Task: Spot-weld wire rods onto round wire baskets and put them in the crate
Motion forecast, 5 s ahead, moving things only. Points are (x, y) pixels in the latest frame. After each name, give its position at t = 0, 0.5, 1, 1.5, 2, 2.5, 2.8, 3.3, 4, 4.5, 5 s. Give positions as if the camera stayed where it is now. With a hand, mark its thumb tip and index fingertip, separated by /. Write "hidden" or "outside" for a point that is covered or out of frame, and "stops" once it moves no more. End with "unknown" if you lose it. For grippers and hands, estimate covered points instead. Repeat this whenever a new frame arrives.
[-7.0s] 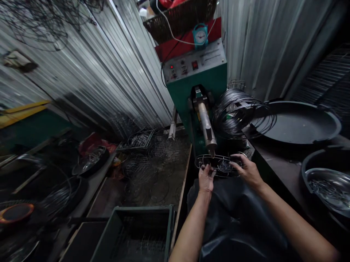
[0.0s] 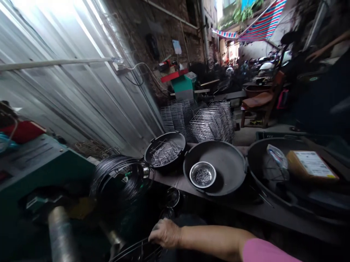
round wire basket: (134, 252) outside outside outside (125, 258) (126, 256) (130, 255) (126, 256) (125, 261) outside outside
right hand: (151, 245)/(149, 242) (147, 260)/(145, 255) (149, 251)/(145, 252) (137, 246)/(136, 246) (146, 237)/(145, 236) (147, 235)/(147, 234) (136, 242)/(135, 242) (118, 249)/(118, 250) (138, 236)/(135, 228) (127, 253)/(128, 251) outside

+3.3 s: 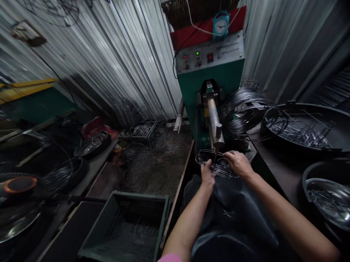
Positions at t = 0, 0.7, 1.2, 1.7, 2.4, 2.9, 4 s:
round wire basket: (218, 163) (217, 164) (214, 166) (209, 170) (212, 175) (210, 179) (225, 183)
left hand: (210, 160)/(208, 161) (207, 162)/(207, 164) (207, 165)/(205, 168) (203, 162)/(199, 167) (204, 170)/(202, 174) (198, 177)/(202, 180) (218, 182)/(218, 178)
right hand: (224, 156)/(221, 156) (241, 167)/(240, 160) (231, 166)/(228, 164) (226, 170)/(224, 170) (232, 173)/(228, 167) (229, 181)/(226, 171) (235, 182)/(226, 177)

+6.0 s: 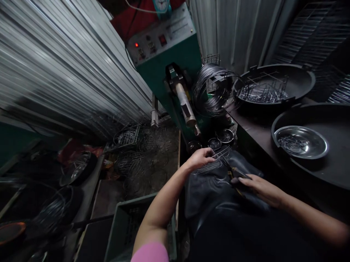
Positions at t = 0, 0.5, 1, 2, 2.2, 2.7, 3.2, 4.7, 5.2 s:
round wire basket: (214, 160) (218, 161) (219, 159) (225, 157) (224, 158) (225, 158) (224, 159) (221, 155) (219, 154)
pliers: (232, 173) (229, 175) (229, 174) (229, 171) (229, 171) (231, 171) (231, 173) (225, 165) (229, 164)
left hand: (215, 162)/(215, 159) (218, 165)/(220, 161) (217, 166)/(219, 162) (220, 166)/(218, 163) (221, 166)/(218, 163) (222, 168)/(219, 164) (222, 168)/(221, 166) (219, 159)/(220, 160) (218, 161)/(220, 160)
right hand: (239, 180)/(233, 183) (234, 176)/(226, 177) (233, 176)/(225, 177) (230, 180)/(224, 177) (230, 180)/(224, 177) (229, 180)/(225, 177) (230, 182)/(224, 179) (224, 168)/(226, 170) (230, 169)/(228, 167)

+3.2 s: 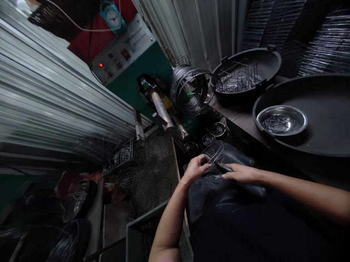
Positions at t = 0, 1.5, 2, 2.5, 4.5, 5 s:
round wire basket: (212, 155) (212, 151) (210, 150) (211, 153) (205, 153) (197, 148)
pliers: (222, 167) (218, 159) (221, 157) hidden (223, 164) hidden
left hand: (213, 165)/(211, 163) (211, 155)/(212, 156) (210, 157)/(212, 156) (215, 159)/(216, 158) (213, 164)/(214, 163) (195, 149)/(196, 148)
right hand: (222, 177)/(218, 175) (218, 163)/(221, 163) (223, 162)/(221, 160) unknown

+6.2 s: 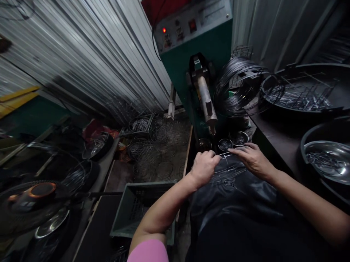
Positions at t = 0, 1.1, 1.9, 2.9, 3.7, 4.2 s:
round wire basket: (227, 166) (230, 169) (233, 176) stops
left hand: (217, 162)/(220, 160) (225, 171)/(217, 166) (226, 175)/(218, 177) (222, 177)/(221, 177) stops
right hand: (238, 154)/(227, 151) (242, 160)/(231, 156) (244, 168)/(230, 163) (246, 165)/(231, 162) (247, 165)/(232, 163) (247, 167)/(233, 165)

